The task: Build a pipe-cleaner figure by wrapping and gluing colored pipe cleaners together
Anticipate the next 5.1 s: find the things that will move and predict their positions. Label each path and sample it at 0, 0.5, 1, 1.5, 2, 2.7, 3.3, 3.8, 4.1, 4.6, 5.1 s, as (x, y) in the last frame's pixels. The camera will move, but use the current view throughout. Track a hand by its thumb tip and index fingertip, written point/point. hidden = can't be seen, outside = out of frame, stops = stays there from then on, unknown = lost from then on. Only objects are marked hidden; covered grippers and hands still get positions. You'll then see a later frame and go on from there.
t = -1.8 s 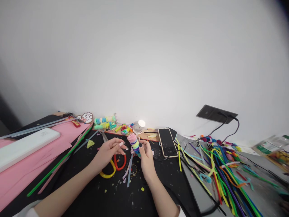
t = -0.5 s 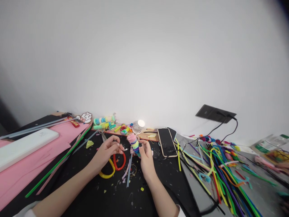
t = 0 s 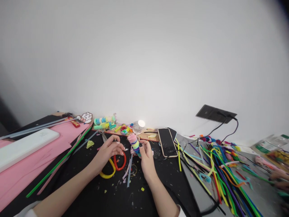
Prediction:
striped pipe-cleaner figure with pink top: (135, 144) (134, 145) (135, 145) (134, 145) (134, 145) (134, 145) (134, 145) (134, 145) (134, 145) (134, 145) (128, 148)
left hand: (122, 142)/(119, 142) (119, 143)/(116, 143) (117, 143)/(113, 144) (116, 144)/(113, 144) (117, 144)/(113, 144) (118, 143)/(118, 140) (117, 145)/(116, 146) (114, 148)/(115, 150) (117, 141)/(123, 142) (123, 142)/(120, 150) (129, 155)/(129, 140)
right hand: (140, 145)/(140, 143) (141, 145)/(140, 143) (140, 145)/(139, 143) (140, 145)/(139, 143) (140, 145)/(139, 143) (140, 145)/(139, 143) (140, 145)/(139, 143) (140, 145)/(139, 143) (140, 145)/(139, 143) (140, 145)/(139, 144) (134, 149)/(132, 147)

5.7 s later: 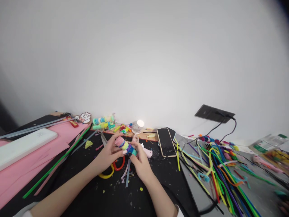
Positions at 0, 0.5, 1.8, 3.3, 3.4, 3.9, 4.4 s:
striped pipe-cleaner figure with pink top: (126, 146) (124, 144) (117, 138) (119, 138) (119, 138) (118, 138) hidden
left hand: (126, 151)/(124, 135) (124, 145)/(122, 134) (118, 138)/(119, 133) stops

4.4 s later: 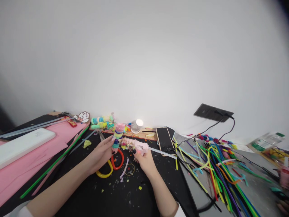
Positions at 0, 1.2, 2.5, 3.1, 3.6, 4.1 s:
right hand: (132, 148)/(130, 150) (132, 148)/(130, 141) (136, 147)/(134, 145) (137, 146)/(136, 142) (136, 146)/(135, 143) (138, 147)/(136, 146)

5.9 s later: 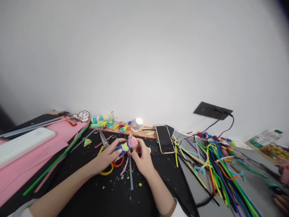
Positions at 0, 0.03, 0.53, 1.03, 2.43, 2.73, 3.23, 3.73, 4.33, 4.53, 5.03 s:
right hand: (131, 151)/(131, 142) (130, 151)/(131, 142) (129, 153)/(130, 150) (128, 153)/(130, 150) (129, 153)/(129, 148) (128, 154)/(129, 150) (128, 154)/(131, 152) (129, 151)/(131, 145) stops

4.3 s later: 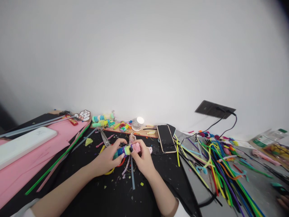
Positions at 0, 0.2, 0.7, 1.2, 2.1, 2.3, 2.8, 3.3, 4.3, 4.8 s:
striped pipe-cleaner figure with pink top: (127, 150) (127, 150) (126, 150) (126, 151) (126, 151) (127, 151) (125, 143) (123, 140) (124, 142) (124, 144)
left hand: (123, 154)/(127, 145) (123, 154)/(127, 145) (123, 155)/(127, 145) (123, 157)/(129, 145) (124, 157)/(129, 144) (124, 157)/(129, 145) (122, 148)/(122, 138) (119, 141)/(122, 137) (119, 144)/(123, 138) (120, 147)/(124, 140)
right hand: (132, 149)/(132, 146) (132, 149)/(132, 146) (132, 151)/(131, 145) (128, 154)/(130, 154) (133, 150)/(130, 152) (137, 148)/(134, 150) (147, 140)/(145, 146) (149, 140)/(146, 140) (145, 141)/(142, 145) (143, 142)/(142, 146)

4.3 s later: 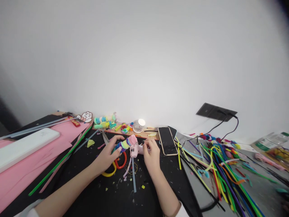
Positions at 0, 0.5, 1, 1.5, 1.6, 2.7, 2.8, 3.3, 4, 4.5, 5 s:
right hand: (146, 143)/(144, 148) (144, 145)/(143, 148) (142, 148)/(143, 149) (142, 148)/(142, 148) (142, 148)/(142, 148) (147, 142)/(145, 151) (148, 141)/(146, 150) (143, 143)/(146, 147) (141, 144)/(142, 143) stops

